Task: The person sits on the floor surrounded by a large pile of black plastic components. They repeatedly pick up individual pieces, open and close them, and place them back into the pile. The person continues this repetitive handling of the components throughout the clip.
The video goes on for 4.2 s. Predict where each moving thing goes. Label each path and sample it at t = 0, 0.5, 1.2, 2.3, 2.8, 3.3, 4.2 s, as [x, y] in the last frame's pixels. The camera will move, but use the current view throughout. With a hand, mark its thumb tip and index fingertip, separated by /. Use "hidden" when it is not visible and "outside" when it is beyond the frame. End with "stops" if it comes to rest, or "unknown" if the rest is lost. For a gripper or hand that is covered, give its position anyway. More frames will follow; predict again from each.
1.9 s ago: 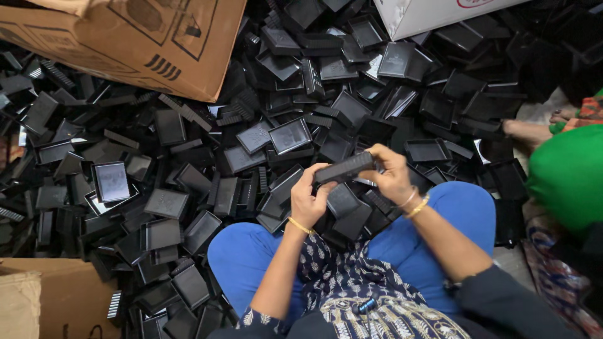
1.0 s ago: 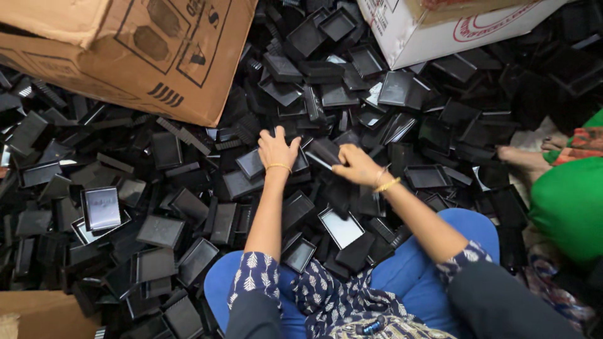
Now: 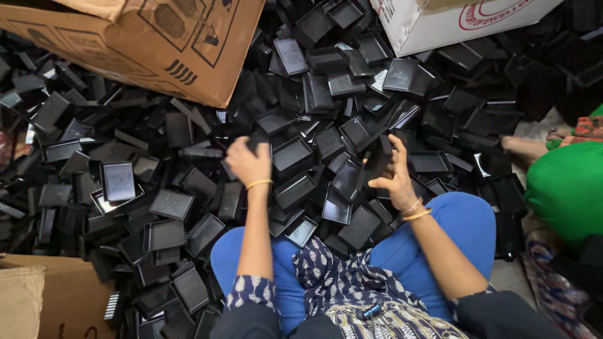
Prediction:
black plastic case half: [379, 158] [357, 184] [373, 180] [370, 217] [354, 227] hidden hidden
black plastic case half: hidden [303, 176] [299, 155] [352, 221] [350, 230] hidden hidden
left hand: [260, 147]/[239, 139] [302, 194]/[303, 190] [305, 174]/[278, 145] [361, 249]/[347, 217] [341, 240]/[332, 220] [300, 223]/[296, 212] [356, 167]/[359, 138]
right hand: [373, 185]/[389, 138] [352, 211]/[353, 175] [374, 218]/[383, 181] [363, 245]/[381, 191] [366, 228]/[369, 209] unknown

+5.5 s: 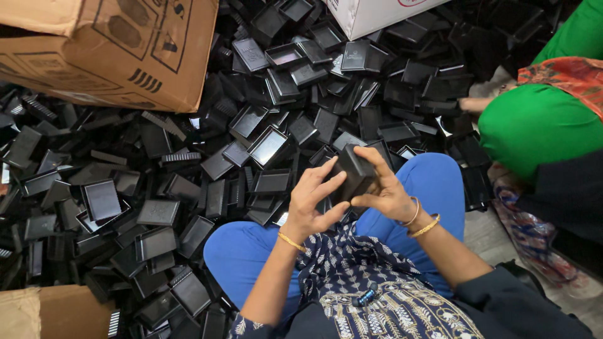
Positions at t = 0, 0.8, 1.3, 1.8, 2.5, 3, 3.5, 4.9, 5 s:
black plastic case half: hidden hidden hidden hidden [309, 207] [325, 199] [333, 188] hidden hidden
left hand: [349, 206]/[342, 171] [309, 185]/[302, 170] [345, 190]/[347, 175] [283, 197]/[274, 179] [325, 216]/[305, 198] [339, 214]/[321, 184] [345, 211]/[326, 180] [308, 178]/[293, 149] [316, 175]/[302, 146]
right hand: [355, 203]/[359, 149] [388, 19]/[399, 19] [357, 163]/[370, 147] [363, 138]/[365, 126] [355, 189]/[351, 140] [351, 198]/[344, 144] [355, 170]/[352, 144] [319, 171]/[309, 146] [317, 169]/[305, 141]

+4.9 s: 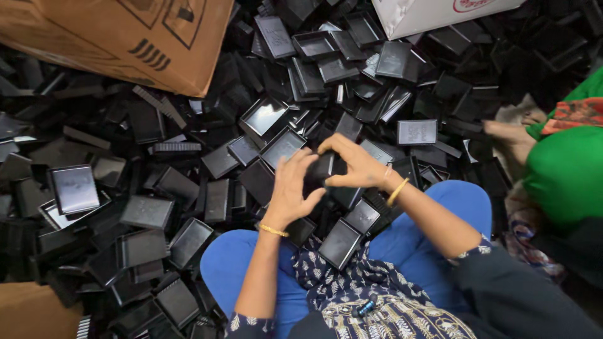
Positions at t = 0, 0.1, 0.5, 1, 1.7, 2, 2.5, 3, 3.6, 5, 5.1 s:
black plastic case half with ribbed edge: [319, 171] [325, 169] [282, 162] [279, 164] [324, 212] [331, 215] [334, 219] [341, 209] hidden hidden hidden
black plastic case half: hidden hidden hidden hidden [345, 201] [351, 209] [352, 214] [347, 205] hidden hidden hidden
left hand: [321, 189]/[310, 156] [328, 186]/[317, 153] [299, 174]/[276, 149] [295, 173]/[275, 151] [335, 228]/[319, 196] [344, 233]/[330, 202] [345, 244]/[338, 211] [341, 229]/[330, 200] [289, 220]/[273, 199] [349, 227]/[332, 200] [349, 230]/[332, 202]
right hand: [330, 181]/[322, 151] [331, 180]/[320, 146] [333, 97]/[353, 79] [347, 162]/[343, 147] [346, 211]/[335, 197] [350, 234]/[348, 182] [351, 243]/[357, 167] [359, 200]/[362, 156] [430, 33]/[458, 7] [358, 230]/[354, 162] [356, 227]/[353, 162]

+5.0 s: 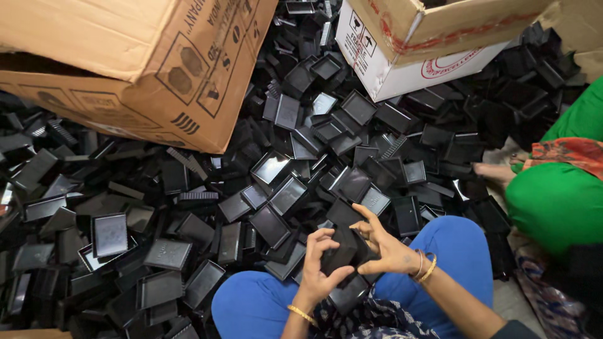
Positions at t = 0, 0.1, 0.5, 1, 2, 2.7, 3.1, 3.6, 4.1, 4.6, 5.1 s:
black plastic case half: [339, 250] [338, 251] [343, 252] [345, 235] hidden hidden hidden hidden hidden hidden hidden
black plastic case half: [361, 245] [361, 240] [360, 245] [353, 236] hidden hidden hidden hidden hidden hidden hidden
black plastic case half: hidden hidden hidden hidden hidden hidden [361, 192] [381, 188] [400, 195] [384, 200] [379, 201]
left hand: [354, 270]/[336, 243] [354, 273]/[335, 244] [358, 274]/[343, 242] [357, 277]/[343, 238] [302, 240]/[292, 226] [300, 235]/[293, 221] [294, 243]/[292, 226] [271, 240]/[265, 231] [309, 201]/[309, 195] [311, 170]/[303, 159] [294, 185]/[289, 180]
right hand: [362, 272]/[354, 207] [360, 268]/[353, 206] [361, 270]/[355, 208] [362, 238]/[355, 202] [366, 142]/[378, 119] [349, 194]/[352, 178] [362, 197]/[367, 188] [397, 185]/[386, 162] [425, 177]/[399, 166] [403, 183]/[382, 176] [394, 184]/[375, 177]

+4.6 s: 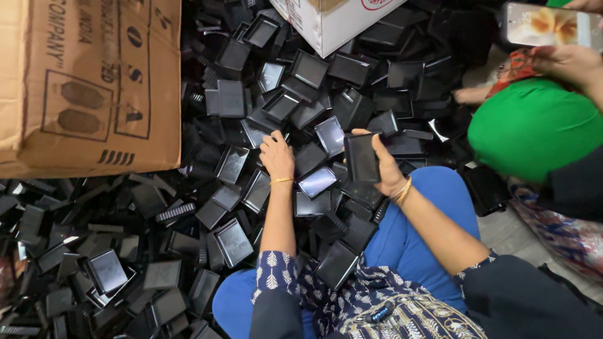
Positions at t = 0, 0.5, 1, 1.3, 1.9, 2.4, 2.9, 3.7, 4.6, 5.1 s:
black plastic case half: [362, 158] [355, 161] [350, 172] [352, 181] [326, 203] [315, 204] hidden hidden hidden hidden
black plastic case half: hidden [266, 147] [291, 191] [292, 191] [282, 205] stops
black plastic case half: hidden hidden hidden hidden hidden hidden hidden [330, 134] [323, 183] [319, 189]
left hand: [287, 144]/[274, 136] [267, 169]/[260, 166] [316, 212]/[301, 193] [310, 203]/[294, 189] [326, 232]/[317, 204] [312, 222]/[297, 208] [286, 222]/[270, 208] [303, 139]/[291, 128] [323, 210]/[315, 184] [311, 206]/[299, 190]
right hand: [376, 136]/[354, 133] [366, 140]/[346, 137] [353, 151]/[339, 147] [355, 162]/[343, 154] [335, 212]/[321, 179] [329, 204]/[323, 174] [345, 5]/[361, 9] [334, 144]/[342, 124] [332, 195]/[319, 162] [332, 194]/[322, 177]

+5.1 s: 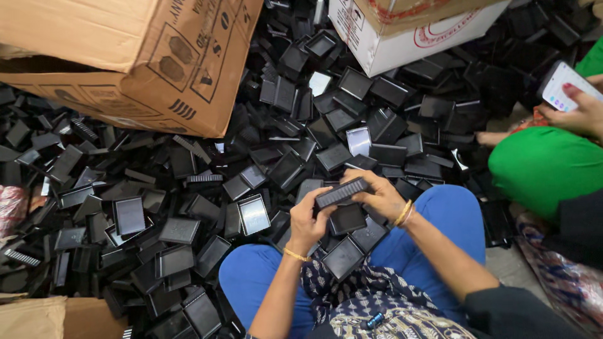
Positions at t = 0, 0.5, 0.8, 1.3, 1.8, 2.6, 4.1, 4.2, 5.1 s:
black plastic case half: hidden hidden hidden [369, 126] [365, 175] [361, 176] hidden hidden hidden
black plastic case half: hidden hidden hidden hidden [302, 140] [348, 187] hidden hidden hidden
left hand: [333, 204]/[326, 186] [299, 207]/[291, 194] [303, 200]/[300, 192] [327, 143]/[324, 125] [320, 162]/[317, 145] [352, 209]/[341, 184] [304, 185]/[293, 170] [300, 182]/[288, 167] [294, 165]/[293, 148]

